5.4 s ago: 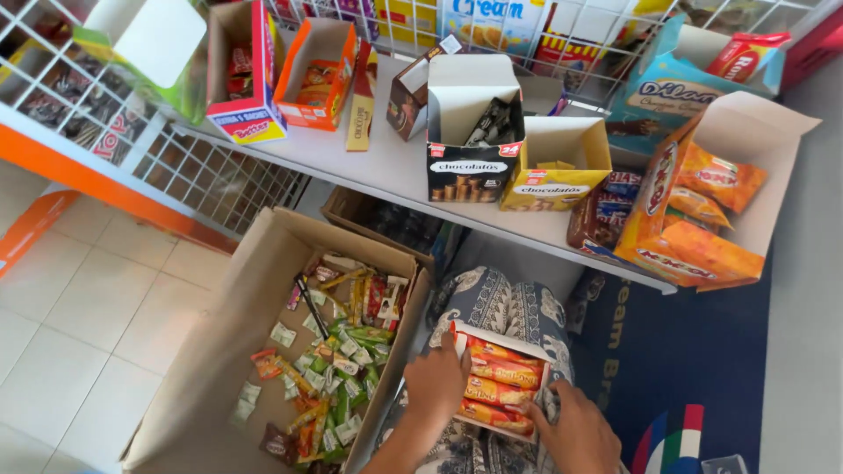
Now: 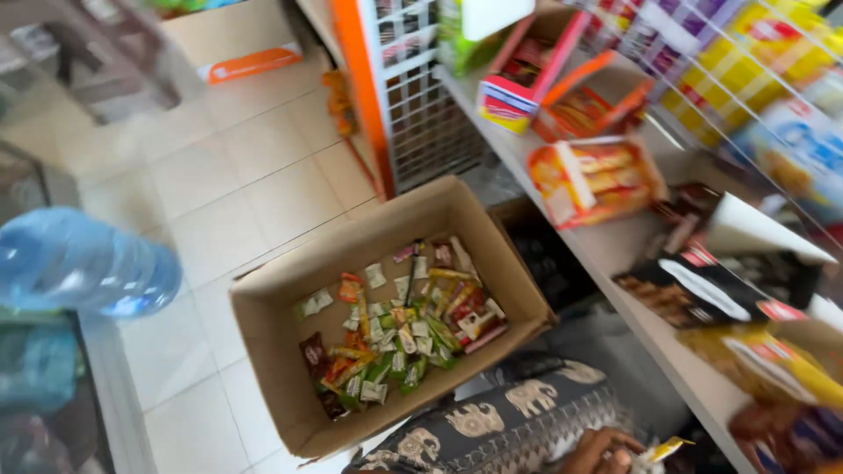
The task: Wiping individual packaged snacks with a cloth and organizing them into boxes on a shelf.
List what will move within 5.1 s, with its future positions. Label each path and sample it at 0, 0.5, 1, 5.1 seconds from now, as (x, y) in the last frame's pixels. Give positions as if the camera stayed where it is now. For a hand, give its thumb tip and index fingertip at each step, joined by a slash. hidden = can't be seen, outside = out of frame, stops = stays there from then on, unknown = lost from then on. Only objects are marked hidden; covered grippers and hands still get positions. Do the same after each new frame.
grey checked cloth: hidden hidden (637, 441) (538, 393)
left hand: (624, 451)/(636, 449) (593, 425)/(606, 415) unknown

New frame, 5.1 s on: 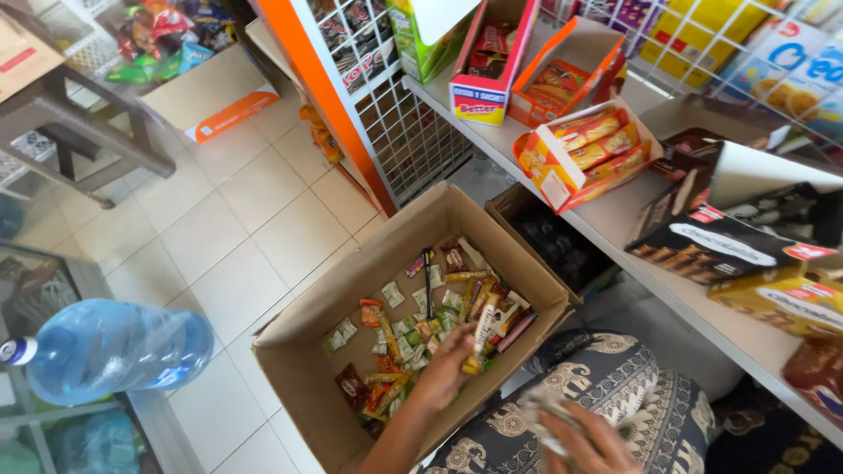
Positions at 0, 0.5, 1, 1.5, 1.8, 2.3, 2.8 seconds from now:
grey checked cloth: (545, 411) (634, 398) (659, 450) outside outside (648, 470) (609, 473)
yellow Chocolatos stick: (485, 329) (578, 416) (609, 442) (636, 447) (636, 439) (613, 447) (612, 447)
left hand: (471, 338)/(480, 327) (580, 407)/(593, 395) (598, 431)/(617, 427) (623, 459)/(637, 438) (614, 459)/(630, 434) outside/(622, 436) outside/(621, 428)
right hand: (536, 436)/(533, 411) (616, 418)/(626, 390) outside/(669, 445) outside/(681, 470) outside/(645, 471) outside/(639, 464) outside/(599, 469)

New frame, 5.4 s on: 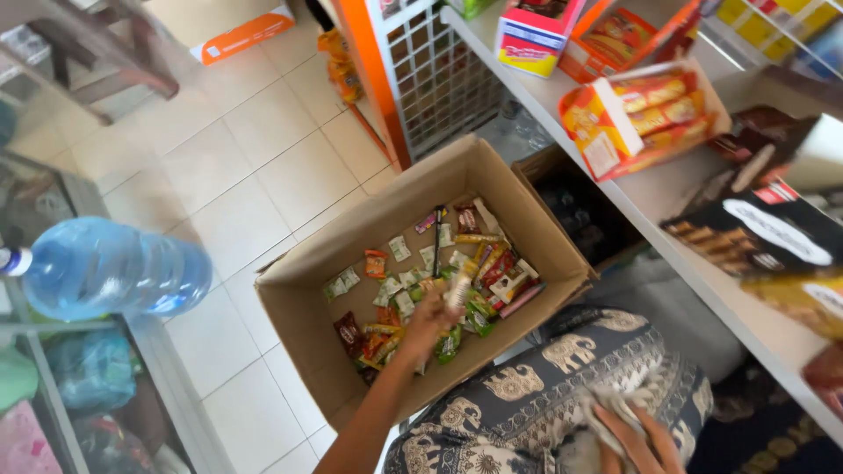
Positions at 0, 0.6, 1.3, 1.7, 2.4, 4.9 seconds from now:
grey checked cloth: hidden (618, 381) (623, 422) (627, 436) (635, 444) (622, 450)
yellow Chocolatos stick: (458, 290) (599, 372) (616, 385) (640, 398) (637, 404) hidden
left hand: (455, 308)/(448, 282) (584, 384)/(598, 356) (593, 400)/(612, 369) (613, 399)/(636, 380) (612, 399)/(627, 401) (426, 289)/(416, 283)

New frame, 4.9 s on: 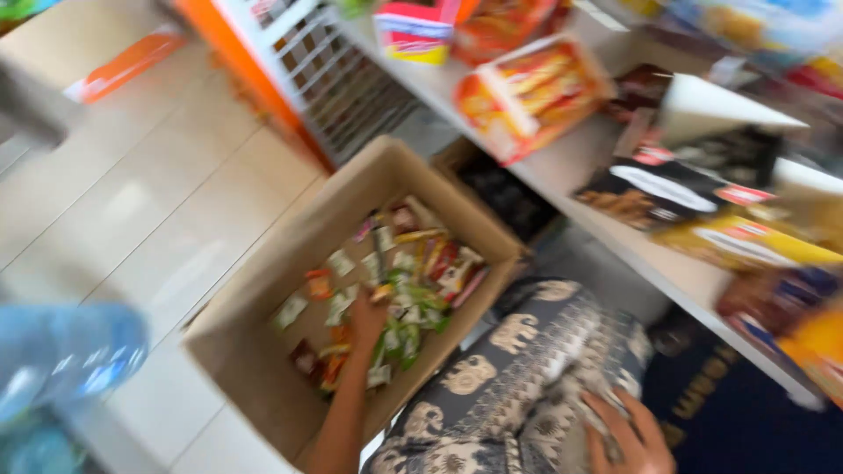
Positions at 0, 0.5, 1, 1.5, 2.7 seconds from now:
grey checked cloth: (593, 419) (611, 413) (714, 444) outside outside
brown and orange snack bar: (375, 276) (583, 386) (627, 409) (630, 408) (632, 430)
left hand: (387, 297)/(377, 292) (569, 401)/(577, 376) (628, 418)/(641, 405) (628, 396)/(635, 378) (661, 425)/(676, 403)
right hand: (589, 426)/(590, 399) (617, 440)/(633, 405) (707, 463)/(731, 437) outside/(723, 465) (660, 473)/(692, 453)

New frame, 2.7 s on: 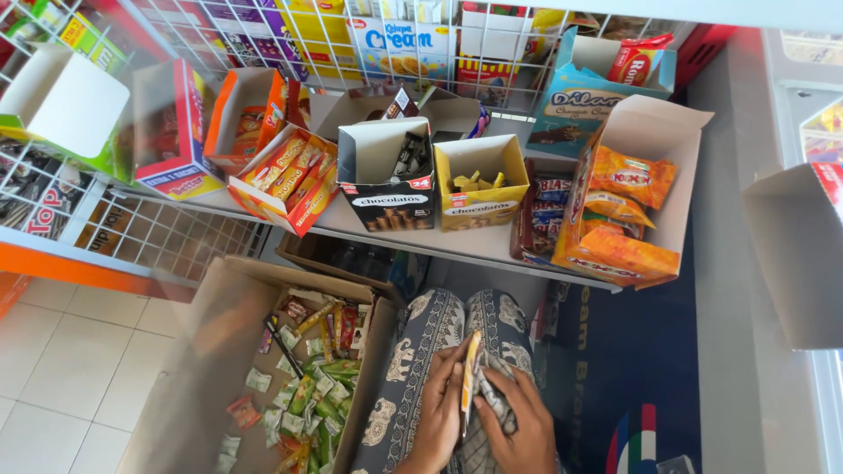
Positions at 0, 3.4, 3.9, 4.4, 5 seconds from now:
grey checked cloth: (493, 395) (440, 392) (435, 385) (430, 379) (446, 352)
brown and orange snack bar: (469, 379) (544, 217) stops
yellow Chocolatos stick: hidden hidden (327, 315) (326, 326) (423, 381)
left hand: (459, 364)/(472, 340) (317, 376)/(307, 361) (334, 355)/(331, 336) (325, 355)/(321, 359) (404, 407)/(416, 385)
right hand: (480, 401)/(492, 371) (443, 434)/(427, 408) unknown

